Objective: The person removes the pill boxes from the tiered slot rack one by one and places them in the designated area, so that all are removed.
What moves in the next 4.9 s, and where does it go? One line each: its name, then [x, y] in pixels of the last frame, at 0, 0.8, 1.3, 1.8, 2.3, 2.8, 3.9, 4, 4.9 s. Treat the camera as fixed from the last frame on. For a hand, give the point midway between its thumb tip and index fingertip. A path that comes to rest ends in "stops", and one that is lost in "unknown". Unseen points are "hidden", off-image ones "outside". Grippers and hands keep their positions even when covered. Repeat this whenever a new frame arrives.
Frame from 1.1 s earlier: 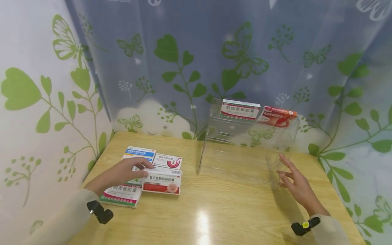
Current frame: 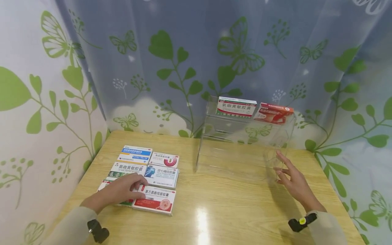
white pill box with green and magenta stripes: [236, 108] [236, 108] [236, 108] [236, 108] [230, 100] [219, 100] [165, 181] [169, 189] [193, 207]
left hand: [150, 188] [169, 146] [204, 110] [223, 100] [216, 94] [201, 94] [153, 168] [158, 175] [183, 189]

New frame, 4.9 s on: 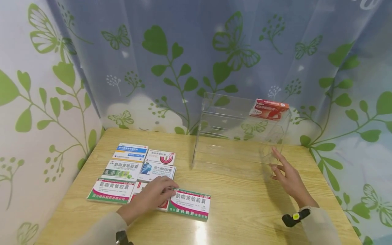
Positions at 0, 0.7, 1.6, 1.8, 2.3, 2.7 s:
left hand: [179, 187] [186, 174] [251, 106] [258, 105] [260, 105] [250, 101]

